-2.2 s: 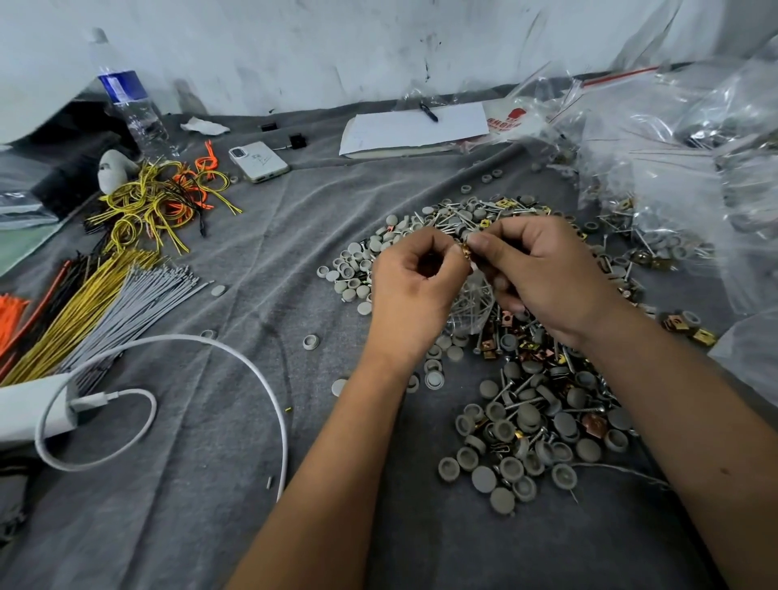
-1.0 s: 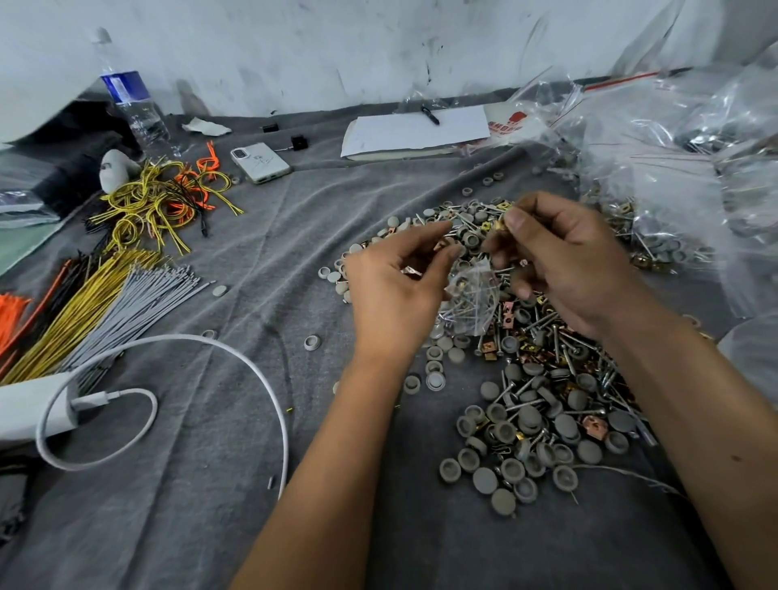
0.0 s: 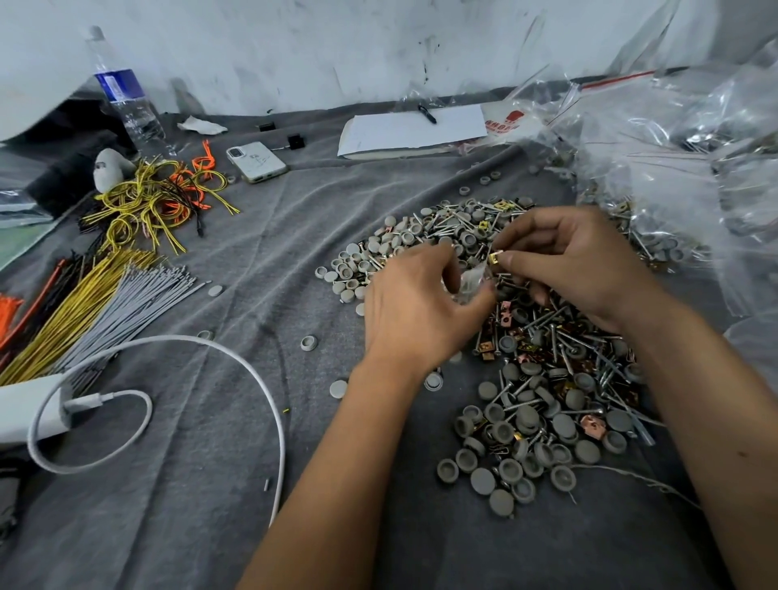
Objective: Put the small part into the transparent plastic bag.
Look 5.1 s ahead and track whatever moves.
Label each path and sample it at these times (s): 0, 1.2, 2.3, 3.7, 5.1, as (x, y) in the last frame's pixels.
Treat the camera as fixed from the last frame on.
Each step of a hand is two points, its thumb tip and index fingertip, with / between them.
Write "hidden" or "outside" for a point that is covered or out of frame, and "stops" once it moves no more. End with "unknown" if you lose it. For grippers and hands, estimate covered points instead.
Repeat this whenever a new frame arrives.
clear zip bag with screws and small parts: (472, 285) (472, 302) (461, 275) (463, 283) (471, 290)
left hand: (488, 274)/(451, 292) (449, 224)/(432, 203) (497, 254)/(443, 252) (440, 252)/(441, 265) (445, 255)/(447, 268)
right hand: (499, 261)/(497, 250) (450, 268)/(453, 248) (487, 229)/(493, 222) (483, 361)/(474, 339) (468, 281)/(477, 264)

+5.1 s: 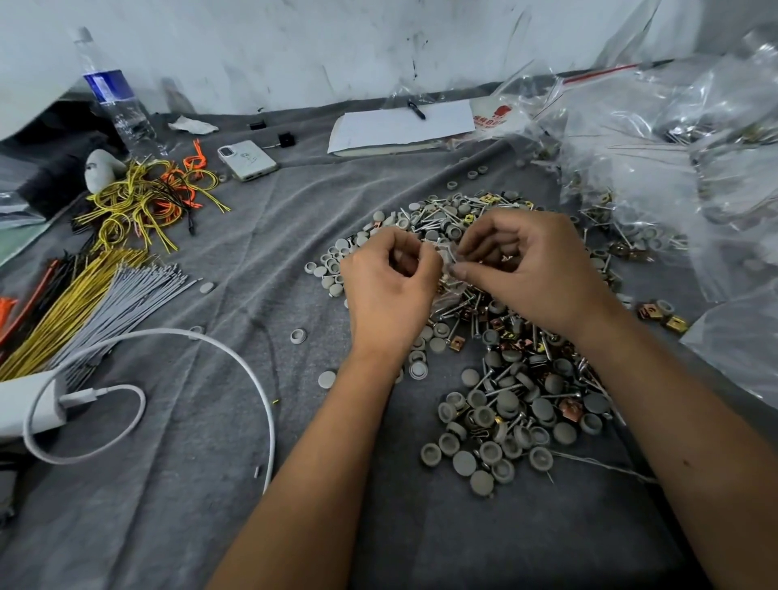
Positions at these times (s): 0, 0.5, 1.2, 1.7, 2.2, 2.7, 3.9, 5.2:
clear zip bag with screws and small parts: (449, 280) (440, 269) (442, 269) (435, 264) (436, 266) (448, 277) (435, 267) (441, 281)
left hand: (428, 247)/(429, 260) (414, 240)/(417, 253) (417, 243)/(420, 255) (415, 240)/(417, 253) (415, 245)/(419, 256) (434, 242)/(434, 256) (407, 238)/(411, 250) (427, 235)/(427, 249)
right hand: (451, 273)/(459, 255) (451, 401)/(431, 396) (451, 436)/(441, 417) (442, 324)/(443, 315) (448, 317)/(441, 287) (453, 266)/(458, 248) (448, 345)/(449, 329) (455, 276)/(447, 219)

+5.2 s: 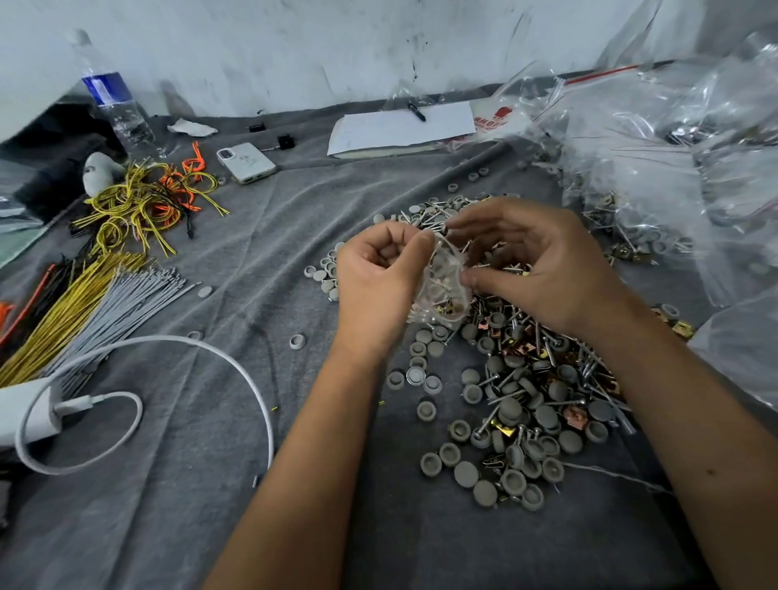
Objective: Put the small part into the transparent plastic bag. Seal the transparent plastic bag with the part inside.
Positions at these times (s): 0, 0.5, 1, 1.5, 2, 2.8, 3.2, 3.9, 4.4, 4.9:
clear zip bag with screws and small parts: (442, 286) (442, 280) (466, 238) (476, 263) (463, 240) (462, 277) (463, 291) (470, 285) (455, 275) (454, 276)
left hand: (428, 239)/(428, 253) (378, 214)/(417, 229) (476, 283)/(459, 246) (425, 222)/(441, 216) (385, 194)/(434, 210) (437, 236)/(454, 249) (421, 241)/(439, 251) (438, 245)/(439, 243) (423, 235)/(430, 233) (426, 231)/(434, 230)
right hand: (456, 281)/(449, 223) (462, 256)/(464, 245) (495, 183)/(490, 185) (497, 188)/(509, 159) (484, 216)/(478, 208) (500, 207)/(495, 208) (485, 229)/(475, 243) (502, 202)/(491, 229) (465, 239)/(470, 241) (486, 214)/(482, 216)

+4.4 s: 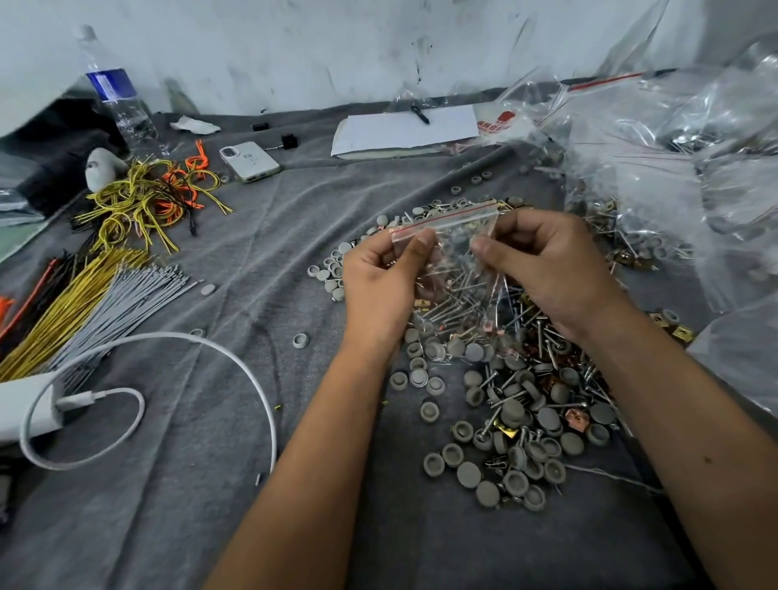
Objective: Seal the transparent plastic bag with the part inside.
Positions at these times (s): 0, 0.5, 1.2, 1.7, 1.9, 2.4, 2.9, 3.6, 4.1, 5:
left hand: (429, 236)/(436, 235) (432, 233)/(440, 232) (434, 236)/(440, 235) (428, 233)/(436, 237) (432, 235)/(441, 238) (437, 238)/(445, 240) (443, 241)/(453, 236) (448, 246)/(452, 246) stops
right hand: (471, 242)/(475, 244) (492, 217)/(487, 219) (497, 214)/(492, 216) (490, 221)/(485, 225) (486, 221)/(481, 224) (480, 222)/(475, 227) (473, 227)/(468, 226) (463, 238)/(465, 237) (462, 241)/(464, 240) (467, 238)/(462, 246)

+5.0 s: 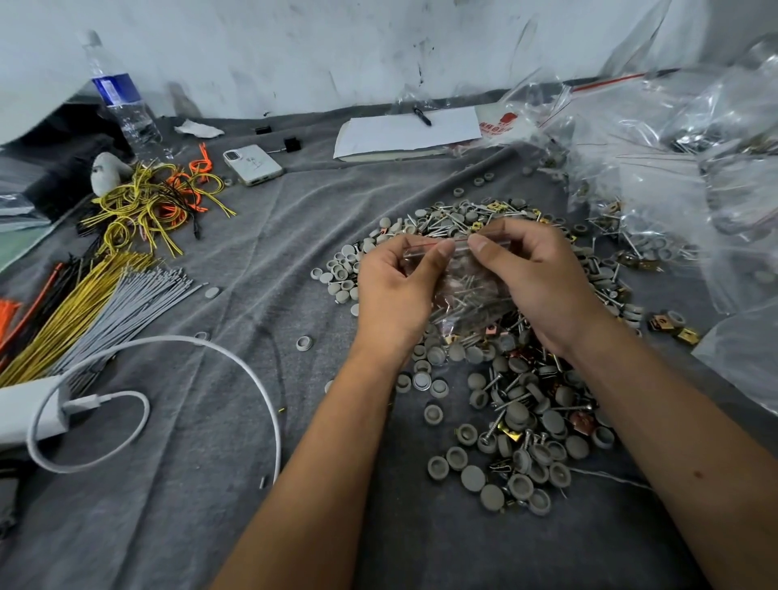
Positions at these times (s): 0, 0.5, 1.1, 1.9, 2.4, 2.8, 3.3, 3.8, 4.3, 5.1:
clear zip bag with screws and small parts: (467, 290) (469, 280) (468, 282) (466, 287) (466, 289) (461, 287) (462, 291) (457, 285) (467, 283) (541, 205)
left hand: (447, 246)/(450, 249) (431, 240)/(441, 254) (424, 239)/(435, 252) (440, 246)/(443, 248) (449, 251)/(455, 247) (440, 248)/(444, 246) (454, 256)/(452, 255) (431, 243)/(432, 254) (437, 252)/(436, 259) (517, 232)/(521, 241)
right hand: (471, 240)/(465, 248) (486, 227)/(481, 233) (485, 228)/(477, 235) (473, 237)/(471, 238) (470, 241)/(468, 244) (469, 241)/(462, 242) (465, 248)/(463, 249) (482, 237)/(481, 240) (484, 232)/(482, 233) (557, 193)/(552, 202)

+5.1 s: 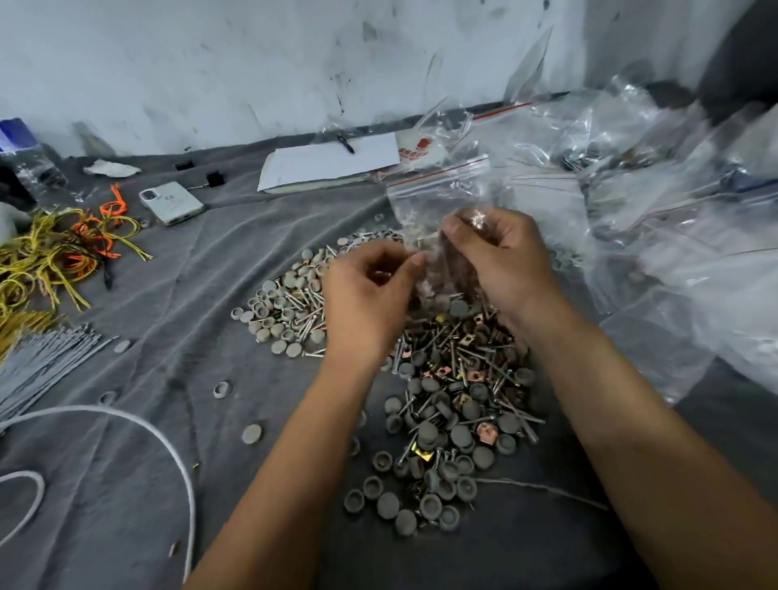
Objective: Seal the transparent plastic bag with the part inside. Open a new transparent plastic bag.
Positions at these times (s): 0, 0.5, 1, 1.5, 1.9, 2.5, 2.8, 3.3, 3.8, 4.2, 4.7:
clear zip bag with screws and small parts: (440, 231) (566, 240) (554, 222) (555, 230) stops
empty clear zip bag: hidden (642, 192) (657, 224) (651, 134) (390, 235) (358, 282) (352, 280) (356, 291) (353, 300) (358, 305) (368, 308)
left hand: (417, 260)/(420, 269) (565, 228)/(564, 206) (539, 245)/(543, 248) (552, 155)/(540, 171) (350, 260)/(355, 258) (349, 263)/(334, 289) (359, 278)/(359, 297) (351, 289)/(367, 297) (363, 286)/(362, 303) (369, 288)/(370, 306) (368, 286)/(369, 304)
right hand: (447, 222)/(443, 231) (557, 235)/(589, 219) (649, 261)/(679, 232) (686, 115)/(652, 131) (438, 209)/(432, 227) (366, 287)/(373, 293) (361, 303)/(380, 313) (360, 289)/(380, 300) (363, 314)/(359, 320) (372, 309)/(364, 321) (378, 287)/(399, 327)

